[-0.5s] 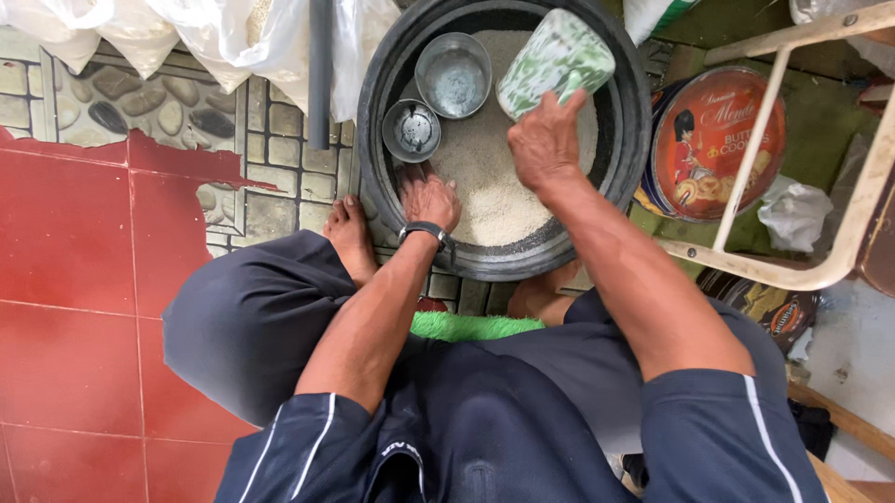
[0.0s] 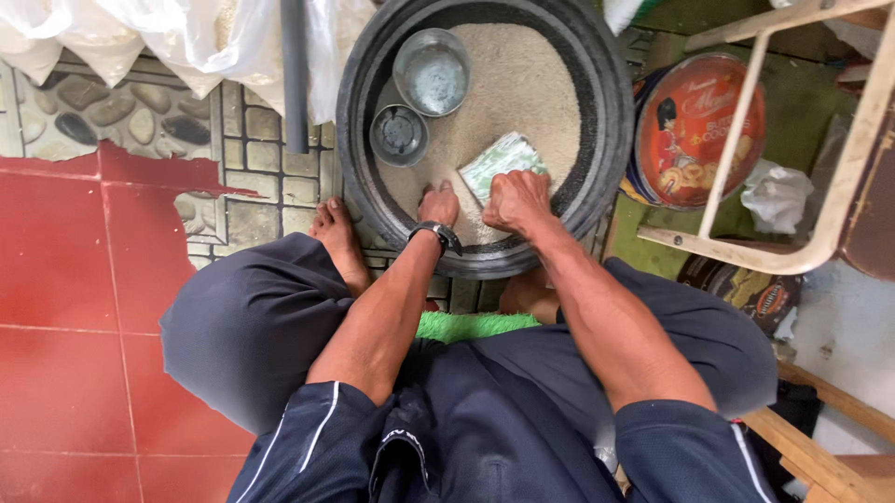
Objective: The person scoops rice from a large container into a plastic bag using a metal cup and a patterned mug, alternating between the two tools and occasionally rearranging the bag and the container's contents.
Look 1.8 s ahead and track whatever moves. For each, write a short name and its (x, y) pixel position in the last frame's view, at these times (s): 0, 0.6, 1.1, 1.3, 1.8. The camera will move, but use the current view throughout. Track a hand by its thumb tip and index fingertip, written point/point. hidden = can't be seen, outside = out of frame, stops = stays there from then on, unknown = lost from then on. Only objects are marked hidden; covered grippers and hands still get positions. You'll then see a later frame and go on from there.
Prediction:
green and white patterned mug: (501, 168) (491, 171) (510, 170) (536, 156) (590, 135)
small metal cup: (399, 136) (399, 136) (406, 129) (419, 156) (453, 179)
left hand: (449, 180)/(440, 194) (494, 162)/(505, 180) (393, 136)/(378, 108) (396, 130)/(392, 129) (438, 190)/(434, 190)
right hand: (490, 211)/(505, 206) (503, 185)/(517, 194) (539, 186)/(552, 190) (576, 171)/(588, 175) (640, 163)/(676, 174)

